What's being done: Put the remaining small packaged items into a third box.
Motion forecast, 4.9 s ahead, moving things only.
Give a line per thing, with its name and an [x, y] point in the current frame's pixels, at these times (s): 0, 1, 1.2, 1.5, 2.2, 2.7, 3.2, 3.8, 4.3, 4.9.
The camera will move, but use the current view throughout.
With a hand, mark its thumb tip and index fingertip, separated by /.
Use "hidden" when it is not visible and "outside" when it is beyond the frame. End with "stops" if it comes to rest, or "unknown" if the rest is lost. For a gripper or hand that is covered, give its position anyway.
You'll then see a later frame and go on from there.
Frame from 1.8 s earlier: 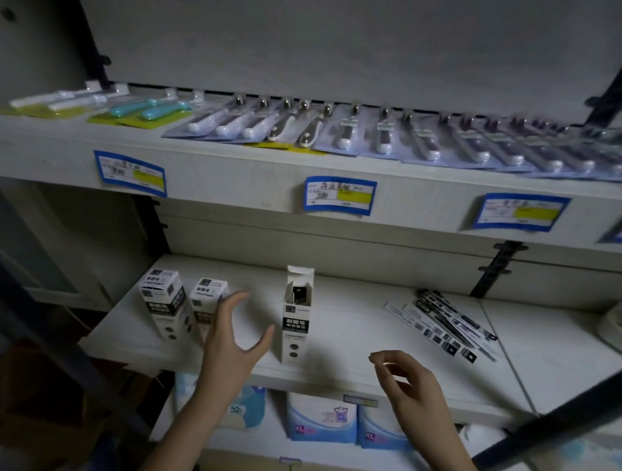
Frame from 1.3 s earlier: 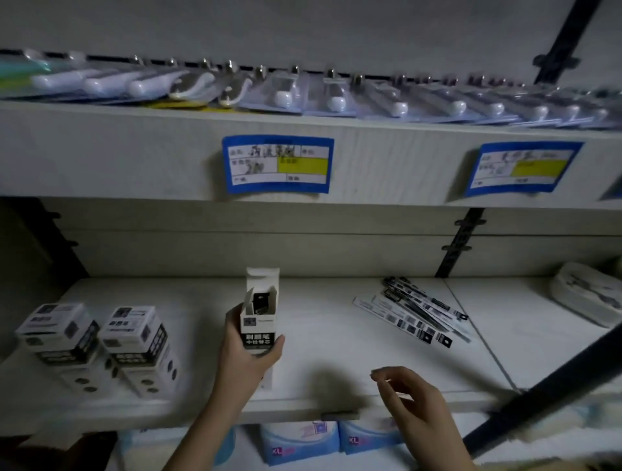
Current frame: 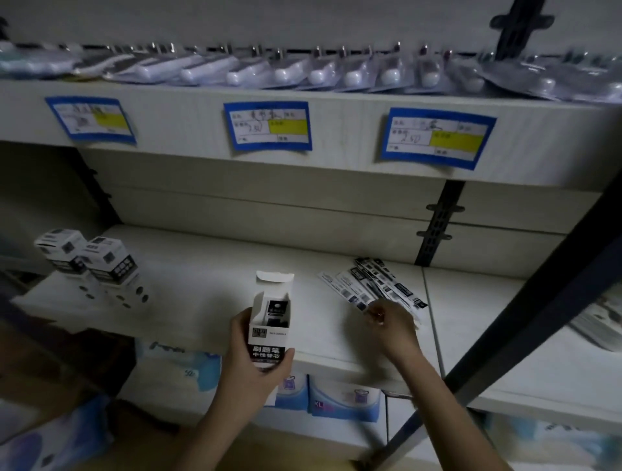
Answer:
open black-and-white refill box: [269, 340] [246, 323] [248, 320] [251, 312] [267, 300] [263, 301] [265, 297] [264, 305] [255, 307] [239, 305]
packaged pen refill: [346, 293] [349, 278] [350, 276] [339, 301] [338, 254] [274, 261] [270, 271] hidden hidden hidden
packaged pen refill: [365, 296] [365, 296] [365, 296] [365, 296] [365, 296] [365, 296] [365, 296] [366, 295] [359, 293] [314, 287]
left hand: [290, 356]/[263, 311] [265, 350]/[246, 304] [267, 347]/[249, 301] [266, 337]/[250, 298] [282, 323]/[267, 287] [278, 323]/[265, 285] [279, 321]/[265, 281] [278, 330]/[263, 287] [268, 333]/[253, 290] [249, 331]/[240, 292]
right hand: [370, 317]/[367, 313] [351, 287]/[339, 270] [346, 288]/[331, 274] [344, 298]/[323, 285] [298, 264]/[302, 262] [260, 264]/[266, 282] [272, 286]/[265, 286] [377, 304]/[372, 305] [360, 297]/[357, 302] [317, 287]/[314, 288]

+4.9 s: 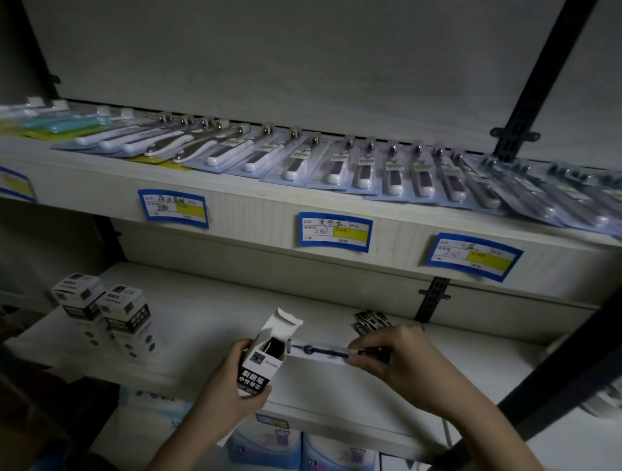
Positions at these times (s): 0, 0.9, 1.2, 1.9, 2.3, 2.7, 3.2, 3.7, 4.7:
open black-and-white refill box: [260, 365] [279, 364] [287, 363] [274, 362] [275, 367] [274, 369] [272, 368] [263, 360] [271, 375]
packaged pen refill: hidden hidden [378, 347] [380, 348] [362, 373] [352, 365] [355, 370] [337, 326] [289, 356]
left hand: [269, 392]/[263, 352] [289, 392]/[280, 350] [299, 391]/[287, 347] [284, 389]/[275, 347] [285, 394]/[277, 351] [284, 399]/[275, 354] [281, 399]/[272, 357] [270, 391]/[264, 354] [283, 409]/[274, 359]
right hand: [347, 357]/[343, 357] [373, 350]/[374, 353] [402, 355]/[402, 350] [399, 353]/[393, 345] [377, 355]/[370, 354] [343, 376]/[345, 364] [365, 393]/[363, 390] [334, 333]/[336, 334] [279, 364]/[276, 366]

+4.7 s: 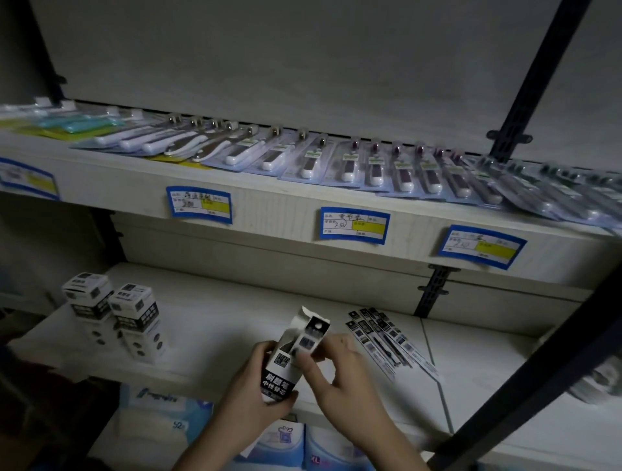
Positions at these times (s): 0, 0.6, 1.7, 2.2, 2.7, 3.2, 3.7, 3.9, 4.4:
open black-and-white refill box: [284, 367] [306, 367] [285, 356] [292, 357] [295, 366] [302, 366] [304, 369] stops
packaged pen refill: [304, 347] [320, 352] hidden hidden hidden hidden hidden hidden hidden
packaged pen refill: [371, 350] [371, 350] [365, 350] [369, 360] [374, 334] [347, 340] [349, 337] [340, 344] [329, 343]
left hand: [296, 399]/[286, 351] [310, 401]/[307, 354] [294, 383]/[285, 341] [300, 386]/[292, 342] [300, 396]/[294, 354] [312, 395]/[302, 349] [315, 398]/[307, 349] [320, 398]/[313, 349] [321, 398]/[320, 345]
right hand: [296, 354]/[294, 354] [309, 376]/[310, 359] [366, 389]/[367, 379] [370, 368]/[365, 367] [377, 325]/[373, 335] [355, 330]/[350, 354] [367, 342]/[358, 316] [334, 348]/[330, 332] [310, 354]/[309, 355]

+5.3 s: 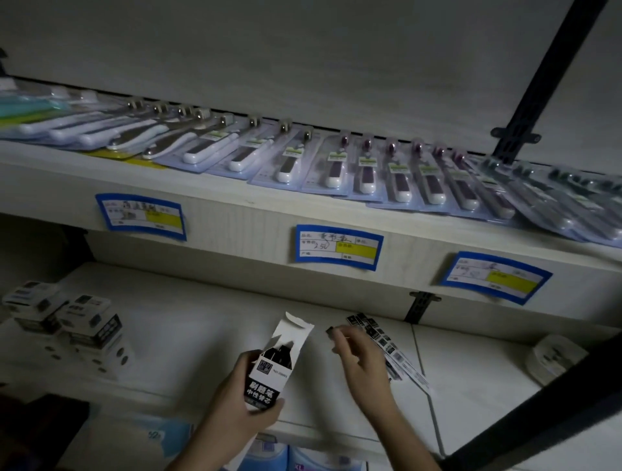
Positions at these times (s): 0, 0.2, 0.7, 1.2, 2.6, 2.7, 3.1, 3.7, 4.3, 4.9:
open black-and-white refill box: [269, 376] [263, 376] [254, 376] [257, 377] [279, 390] [280, 389] [282, 389] [287, 394] [284, 393] [290, 404]
packaged pen refill: [385, 362] [385, 362] [385, 362] [347, 373] [365, 391] [370, 393] [367, 418] [311, 413] [311, 416] hidden
packaged pen refill: [357, 353] [357, 353] [357, 352] [364, 360] hidden hidden hidden [384, 384] stops
left hand: [278, 405]/[272, 361] [272, 408]/[265, 359] [264, 407]/[256, 356] [263, 409]/[257, 359] [289, 424]/[281, 371] [291, 424]/[282, 370] [295, 423]/[286, 368] [294, 424]/[290, 369] [294, 425]/[295, 373] [301, 439]/[303, 381]
right hand: [334, 335]/[327, 337] [357, 349]/[353, 343] [363, 356]/[358, 351] [360, 375]/[352, 359] [339, 355]/[336, 377] [338, 356]/[335, 381] [339, 355]/[344, 412] [299, 365]/[296, 373] [281, 402]/[281, 382] [285, 392]/[284, 405]

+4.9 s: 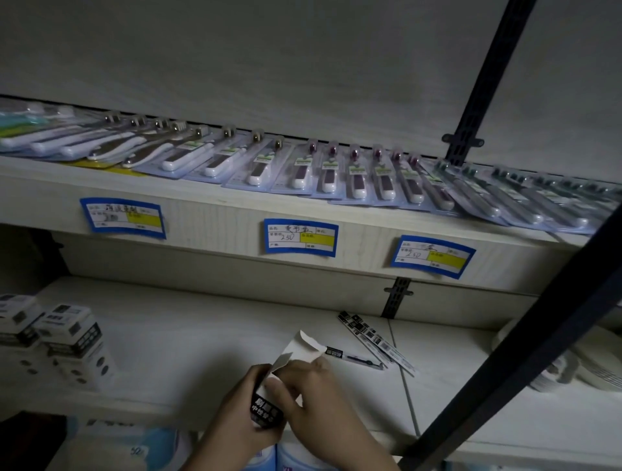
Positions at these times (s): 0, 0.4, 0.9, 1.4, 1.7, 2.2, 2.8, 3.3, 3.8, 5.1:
open black-and-white refill box: [271, 394] [261, 380] [251, 377] [246, 382] [244, 384] [249, 383] [258, 394] [264, 398] [274, 400] [273, 408]
packaged pen refill: [350, 357] [350, 357] [341, 352] [334, 367] [334, 375] [328, 360] [343, 333] [332, 348] [314, 387] [300, 394]
left hand: [282, 426]/[283, 372] [268, 410]/[266, 365] [259, 407]/[254, 362] [257, 410]/[251, 363] [254, 413]/[250, 362] [260, 413]/[253, 364] [272, 427]/[262, 380] [274, 430]/[269, 381] [282, 434]/[278, 380] [279, 442]/[279, 389]
right hand: [265, 379]/[265, 393] [317, 346]/[307, 337] [351, 357]/[341, 363] [345, 373]/[339, 366] [347, 380]/[345, 381] [327, 359]/[322, 355] [333, 329]/[332, 337] [325, 337]/[326, 349] [306, 357]/[305, 383] [258, 420]/[275, 389]

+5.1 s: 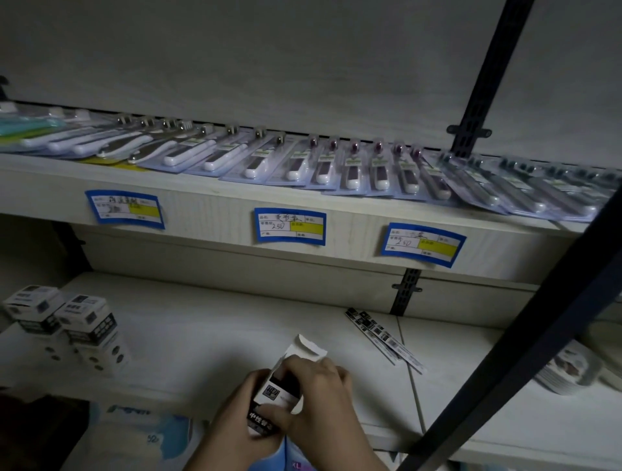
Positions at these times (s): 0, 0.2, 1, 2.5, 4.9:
open black-and-white refill box: [274, 397] [270, 394] [230, 382] [254, 394] [267, 382]
packaged pen refill: [373, 340] [373, 340] [375, 337] [311, 321] [278, 356]
left hand: [279, 430]/[280, 380] [280, 425]/[277, 377] [240, 415]/[233, 366] [265, 429]/[263, 381] [286, 408]/[281, 353]
right hand: [255, 407]/[273, 378] [256, 404]/[261, 382] [389, 348]/[383, 346] [304, 324]/[305, 334] [276, 378]/[272, 360]

